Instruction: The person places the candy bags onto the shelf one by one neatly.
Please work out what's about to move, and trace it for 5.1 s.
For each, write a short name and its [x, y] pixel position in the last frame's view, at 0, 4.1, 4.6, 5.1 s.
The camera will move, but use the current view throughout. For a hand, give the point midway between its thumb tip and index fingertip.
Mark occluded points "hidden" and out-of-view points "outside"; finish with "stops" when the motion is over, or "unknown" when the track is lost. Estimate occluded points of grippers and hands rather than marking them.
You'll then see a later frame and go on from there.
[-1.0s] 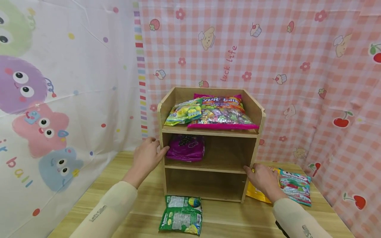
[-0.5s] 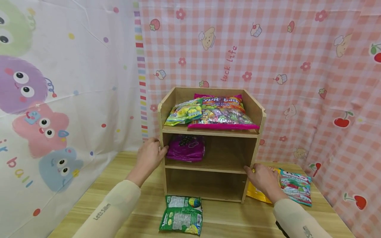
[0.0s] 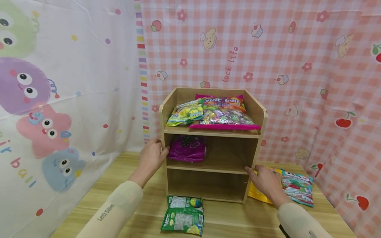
teal Fox's mint candy bag: [297, 188] hidden [300, 190] [306, 178]

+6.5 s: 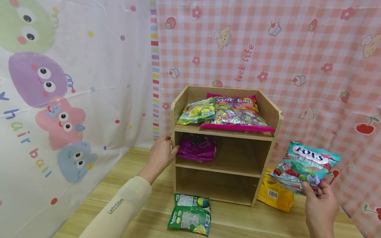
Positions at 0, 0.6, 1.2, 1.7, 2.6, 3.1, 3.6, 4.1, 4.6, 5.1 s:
teal Fox's mint candy bag: [305, 168] [305, 165] [266, 168] [242, 164] [237, 163] [238, 160] [239, 159] [238, 157] stops
right hand: [300, 175] [298, 175] [266, 178] [248, 168] [232, 177] [234, 172] [225, 173] stops

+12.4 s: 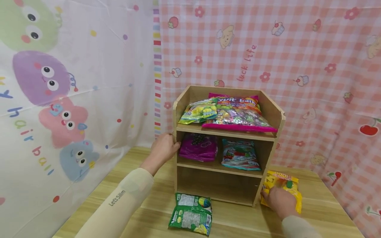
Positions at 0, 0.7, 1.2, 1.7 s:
right hand: [264, 193] [266, 186] [269, 192] [271, 189]

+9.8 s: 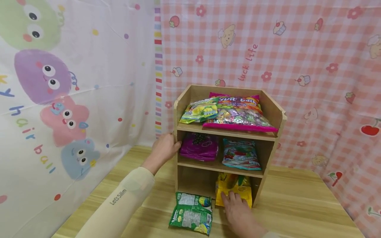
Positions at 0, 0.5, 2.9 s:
yellow mango candy bag: [234, 189] [233, 187] [221, 188]
right hand: [221, 198] [222, 197] [233, 187]

